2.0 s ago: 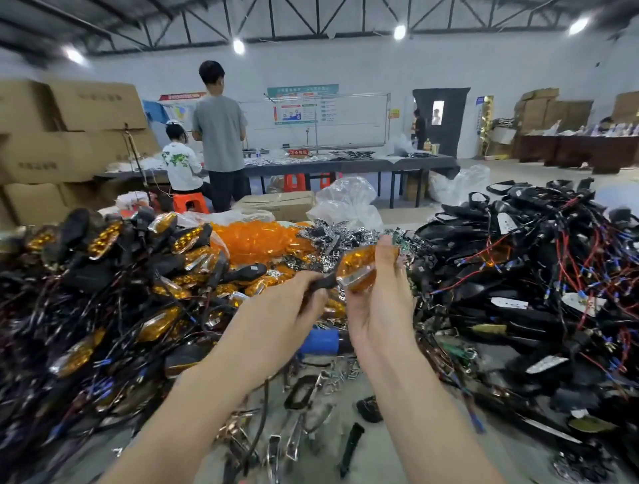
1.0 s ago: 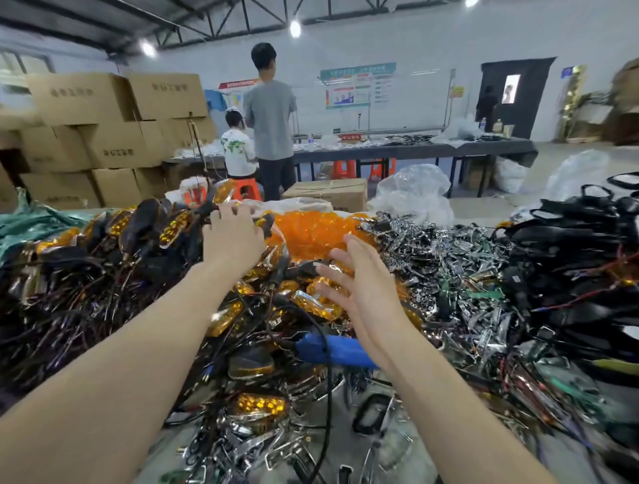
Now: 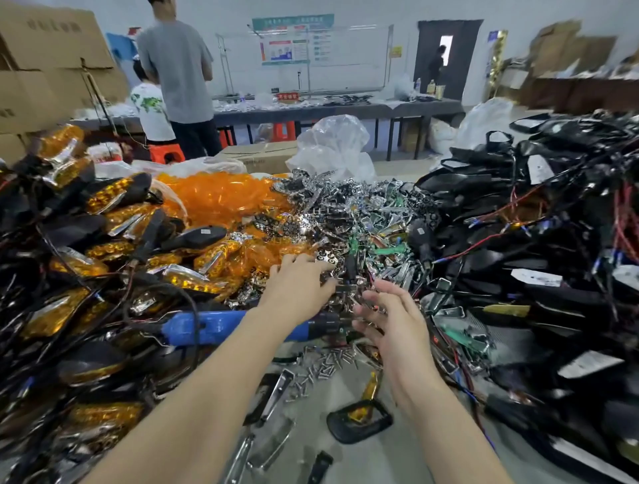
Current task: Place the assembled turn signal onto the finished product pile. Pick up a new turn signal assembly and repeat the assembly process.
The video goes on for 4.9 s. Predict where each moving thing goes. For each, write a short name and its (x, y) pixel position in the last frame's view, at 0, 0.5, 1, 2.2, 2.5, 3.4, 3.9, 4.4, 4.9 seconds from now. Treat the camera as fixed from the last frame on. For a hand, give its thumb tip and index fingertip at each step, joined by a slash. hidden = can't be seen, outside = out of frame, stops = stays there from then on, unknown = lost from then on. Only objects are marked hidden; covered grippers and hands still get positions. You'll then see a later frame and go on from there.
chrome multi-hole reflector insert: hidden hidden (377, 280) (374, 310) (373, 309) (365, 294) (350, 293) (368, 322) (335, 332)
black turn signal housing with LED board and wires: hidden hidden hidden hidden hidden (468, 182) outside (498, 293) (441, 299)
left hand: (333, 275)/(332, 261) (335, 277)/(334, 268) (365, 308)/(384, 297) (362, 331)/(378, 324) (362, 329)/(378, 323) (358, 309)/(371, 304) (340, 306)/(350, 280) (391, 343)/(386, 301) (353, 318)/(356, 315)
right hand: (376, 297)/(369, 285) (388, 281)/(380, 270) (422, 280)/(411, 264) (528, 294)/(540, 269) (494, 252)/(490, 243) (493, 185)/(480, 180) outside (427, 283)/(424, 265) (382, 308)/(383, 296)

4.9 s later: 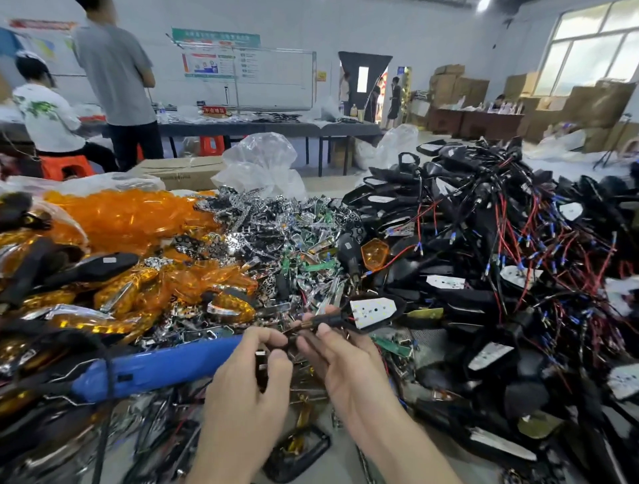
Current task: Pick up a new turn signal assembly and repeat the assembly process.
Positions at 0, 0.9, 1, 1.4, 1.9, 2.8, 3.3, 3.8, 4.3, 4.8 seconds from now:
left hand: (283, 345)/(286, 341) (280, 343)/(272, 336) (280, 342)/(271, 334) (277, 339)/(269, 331) (277, 338)/(266, 336) (274, 341)/(271, 334) (271, 340)/(267, 336) stops
right hand: (314, 329)/(315, 316) (369, 302)/(356, 287) (367, 304)/(356, 295) (366, 298)/(358, 294) (369, 305)/(358, 295) (375, 302)/(354, 296) (367, 304)/(353, 297) (367, 306)/(355, 297) (365, 306)/(355, 298) (369, 306)/(360, 300)

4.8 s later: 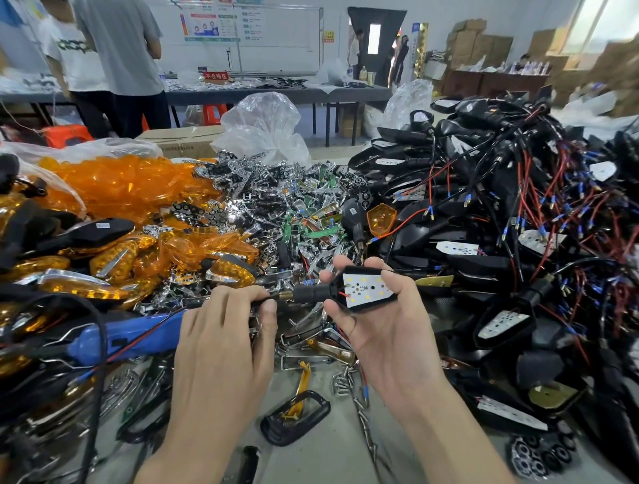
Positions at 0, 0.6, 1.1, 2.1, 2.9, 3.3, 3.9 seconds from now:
chrome multi-hole reflector insert: (254, 322) (247, 324) (252, 274) (248, 315) (268, 328) (268, 325) (232, 315)
black turn signal housing with LED board and wires: (364, 288) (358, 291) (352, 296) (354, 294) (347, 297) (345, 297) (341, 299)
left hand: (266, 303)/(262, 301) (236, 300)/(247, 306) (246, 287)/(247, 280) (263, 298)/(278, 290) (281, 319)/(291, 285) (281, 313)/(288, 285) (249, 304)/(278, 280)
right hand: (372, 270)/(361, 263) (367, 275)/(356, 267) (360, 279)/(350, 270) (361, 278)/(350, 269) (354, 281)/(346, 276) (348, 280)/(337, 273) (346, 282)/(334, 276)

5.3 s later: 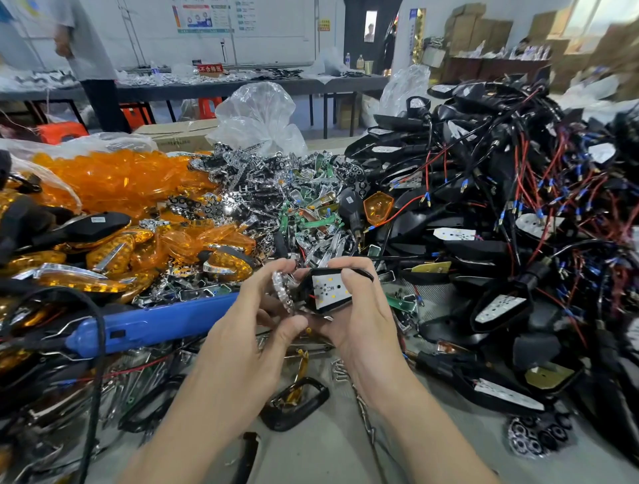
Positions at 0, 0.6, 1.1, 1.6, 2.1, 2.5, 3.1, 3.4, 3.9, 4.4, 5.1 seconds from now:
chrome multi-hole reflector insert: (285, 292) (302, 299) (317, 298) (343, 281) (354, 278) (353, 279) (332, 289) (330, 289) (326, 295) stops
black turn signal housing with LED board and wires: (332, 289) (325, 297) (318, 309) (334, 295) (344, 292) (343, 293) (331, 301) (329, 302) (326, 303) (324, 301) (321, 296)
left hand: (306, 324)/(296, 261) (302, 330)/(312, 267) (300, 333)/(308, 270) (302, 314)/(285, 270) (269, 305)/(271, 297) (276, 301)/(280, 293) (304, 319)/(308, 279) (306, 317)/(308, 282) (313, 323)/(312, 283) (312, 318)/(312, 285) (286, 294)/(295, 269)
right hand: (337, 272)/(322, 268) (333, 277)/(316, 271) (327, 284)/(312, 280) (350, 268)/(311, 268) (361, 265)/(327, 262) (358, 263)/(323, 257) (335, 271)/(297, 270) (326, 273)/(294, 271) (332, 273)/(311, 273) (344, 263)/(312, 272) (353, 256)/(314, 267)

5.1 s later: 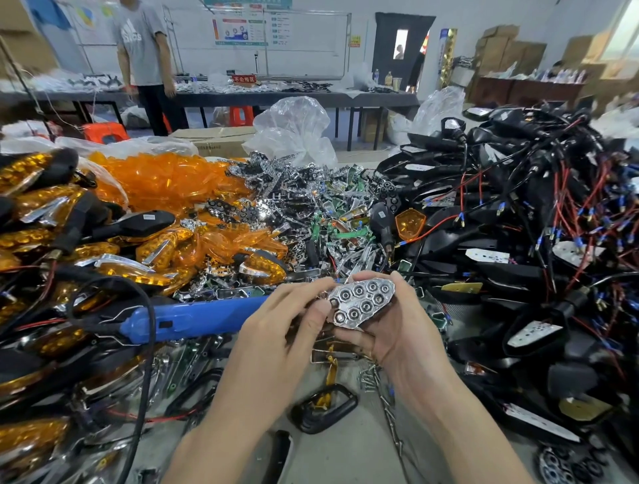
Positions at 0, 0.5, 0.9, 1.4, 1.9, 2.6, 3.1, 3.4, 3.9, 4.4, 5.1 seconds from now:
chrome multi-hole reflector insert: (360, 301) (369, 299) (384, 294) (416, 284) (412, 279) (432, 275) (449, 275) (400, 281) (400, 283) (398, 282) (405, 284)
black turn signal housing with LED board and wires: (357, 306) (365, 304) (377, 299) (409, 287) (405, 284) (425, 279) (441, 279) (394, 285) (393, 288) (391, 286) (398, 290)
left hand: (326, 302)/(334, 279) (342, 316)/(340, 290) (336, 314)/(336, 287) (337, 326)/(333, 321) (333, 316)/(334, 311) (320, 312)/(324, 303) (291, 306)/(291, 298) (319, 321)/(319, 316) (322, 321)/(324, 316) (324, 322)/(323, 323) (330, 319)/(331, 323)
right hand: (390, 271)/(352, 278) (406, 262)/(359, 274) (368, 287)/(374, 270) (393, 272)/(405, 257) (380, 277)/(371, 269) (397, 272)/(387, 273) (412, 266)/(402, 262) (360, 282)/(355, 279) (360, 284)/(351, 279) (357, 284)/(351, 280) (375, 291)/(371, 277)

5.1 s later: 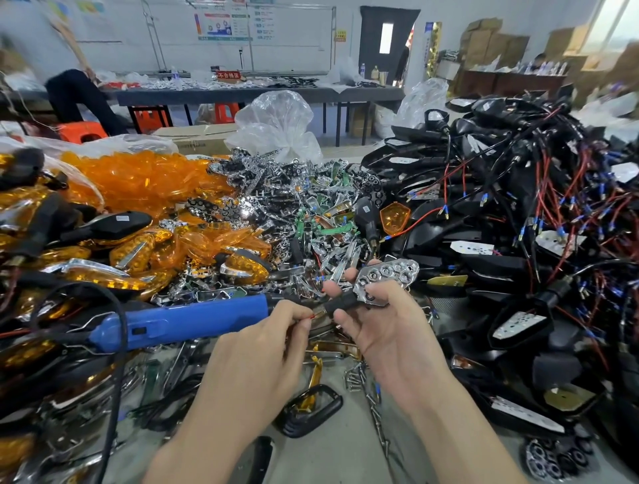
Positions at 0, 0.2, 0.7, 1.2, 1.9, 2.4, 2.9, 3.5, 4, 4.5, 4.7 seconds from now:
chrome multi-hole reflector insert: (386, 279) (383, 280) (388, 277) (389, 276) (390, 277) (389, 277) (389, 276) (388, 274) (386, 277) (332, 297) (329, 309)
black turn signal housing with LED board and wires: (379, 285) (377, 286) (382, 282) (383, 281) (384, 281) (383, 282) (383, 281) (382, 279) (380, 281) (328, 303) (325, 306)
left hand: (310, 318)/(312, 322) (307, 316)/(311, 320) (306, 317)/(310, 313) (308, 319)/(316, 302) (316, 319)/(325, 290) (302, 310)/(312, 315) (307, 313)/(310, 318) (308, 312)/(310, 320) (307, 307)/(311, 318) (313, 317)/(323, 296) (312, 322)/(316, 307)
right hand: (356, 287)/(352, 274) (359, 287)/(351, 283) (349, 287)/(361, 260) (353, 289)/(357, 261) (350, 287)/(358, 257) (349, 287)/(361, 258) (351, 286)/(362, 255) (351, 283)/(359, 255) (349, 284)/(350, 262) (330, 284)/(305, 277) (345, 269)/(327, 273)

